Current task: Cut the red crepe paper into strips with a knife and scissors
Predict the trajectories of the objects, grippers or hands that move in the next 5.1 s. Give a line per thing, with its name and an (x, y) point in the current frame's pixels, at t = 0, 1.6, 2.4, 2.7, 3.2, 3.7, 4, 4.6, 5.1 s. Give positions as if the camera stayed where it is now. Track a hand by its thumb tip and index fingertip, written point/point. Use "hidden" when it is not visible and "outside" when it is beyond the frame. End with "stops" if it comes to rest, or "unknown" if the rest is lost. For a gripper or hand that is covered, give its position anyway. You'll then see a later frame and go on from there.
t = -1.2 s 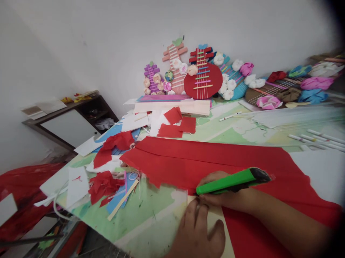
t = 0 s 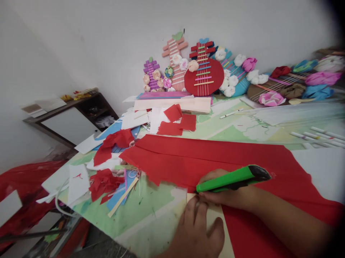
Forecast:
left hand: (212, 223)/(216, 222) (219, 229)/(217, 222) (210, 224)/(216, 221) (210, 222)/(216, 219) (209, 223)/(215, 221) (215, 223)/(214, 220) (212, 223)/(216, 219) (213, 223)/(216, 218) (229, 243)/(216, 218)

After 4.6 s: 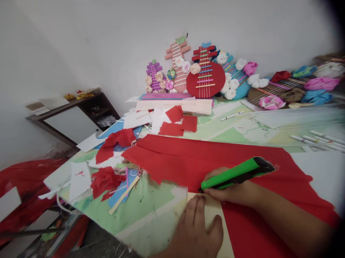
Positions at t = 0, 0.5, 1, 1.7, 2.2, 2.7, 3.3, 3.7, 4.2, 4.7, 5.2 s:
green and black utility knife: (237, 174) (236, 176) (235, 172) (237, 177) (233, 167) (244, 176) (243, 179) (243, 181) (250, 180) stops
left hand: (213, 223)/(216, 218) (228, 243)/(216, 218) (233, 255)/(215, 217) outside/(217, 216) (209, 223)/(216, 214) (207, 221)/(208, 213) (203, 221)/(204, 212) (210, 224)/(212, 217) (211, 224)/(214, 220) (208, 233)/(213, 220) (212, 230)/(212, 217)
right hand: (204, 191)/(209, 196) (205, 192)/(210, 199) (205, 190)/(210, 195) (206, 194)/(212, 199) (205, 188)/(210, 192) (207, 191)/(212, 195) (208, 192)/(215, 198) (207, 194)/(209, 199) (210, 192)/(212, 196) (210, 193)/(215, 199) (209, 193)/(210, 197)

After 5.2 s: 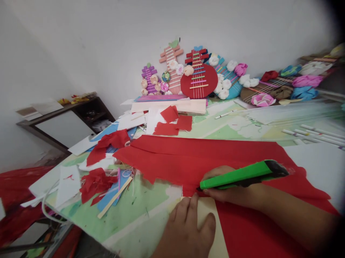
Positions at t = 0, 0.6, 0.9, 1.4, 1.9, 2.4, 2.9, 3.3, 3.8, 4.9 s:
green and black utility knife: (243, 176) (256, 175) (252, 172) (250, 173) (249, 170) (248, 167) (249, 174) (253, 170) (250, 170) (252, 165)
left hand: (209, 230)/(208, 216) (207, 218)/(209, 217) (207, 223)/(210, 216) (210, 240)/(210, 216) (207, 231)/(209, 215) (212, 234)/(209, 217) (210, 236)/(210, 216) (211, 239)/(209, 217) (210, 235)/(209, 217) outside/(207, 216)
right hand: (204, 190)/(206, 194) (207, 184)/(212, 191) (206, 186)/(210, 194) (206, 189)/(208, 194) unknown

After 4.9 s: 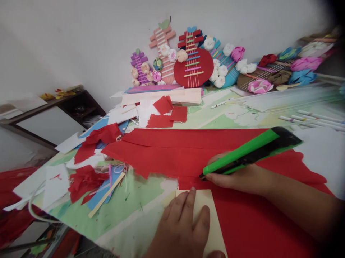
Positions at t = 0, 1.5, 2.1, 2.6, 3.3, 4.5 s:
green and black utility knife: (250, 153) (248, 157) (252, 155) (252, 160) (252, 159) (282, 158)
left hand: (215, 251)/(204, 207) (213, 249)/(205, 208) (205, 231)/(204, 207) (217, 247)/(205, 208) (219, 252)/(206, 209) (201, 223)/(208, 205)
right hand: (206, 175)/(207, 181) (206, 179)/(211, 183) (208, 179)/(210, 182) (208, 180)/(211, 185) (209, 180)/(209, 182) (215, 175)/(216, 177)

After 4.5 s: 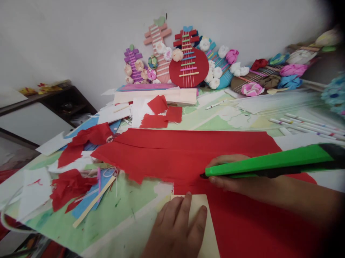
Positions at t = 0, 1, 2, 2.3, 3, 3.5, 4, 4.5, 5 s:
green and black utility knife: (274, 162) (229, 148) (260, 164) (257, 163) (264, 167) (260, 166) (265, 165) (263, 166) (262, 164)
left hand: (195, 227)/(202, 208) (198, 222)/(208, 214) (201, 226)/(209, 216) (202, 225)/(209, 216) (201, 228)/(209, 218) (203, 226)/(208, 217) (195, 227)/(209, 214) stops
right hand: (209, 178)/(210, 180) (189, 163)/(187, 166) (206, 182)/(208, 187) (205, 180)/(209, 188) (207, 182)/(206, 186) (209, 182)/(208, 189) (210, 180)/(214, 188) (211, 183)/(210, 190) (211, 183)/(210, 189)

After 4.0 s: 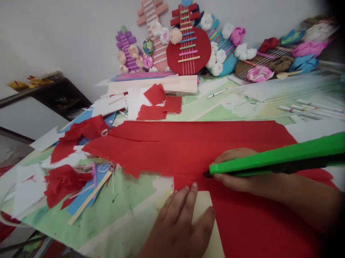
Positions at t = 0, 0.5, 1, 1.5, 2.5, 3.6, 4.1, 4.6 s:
green and black utility knife: (280, 157) (278, 158) (277, 156) (279, 163) (280, 157) (274, 141) (273, 144) (272, 144)
cream cardboard template: (195, 221) (195, 221) (195, 219) (195, 220) (195, 221) hidden hidden (203, 228)
right hand: (214, 174)/(219, 182) (215, 177)/(214, 185) (215, 178)/(213, 184) (215, 180)/(219, 190) (215, 177)/(217, 186) (214, 162)/(219, 169) (214, 159)/(222, 172) (214, 162)/(224, 173)

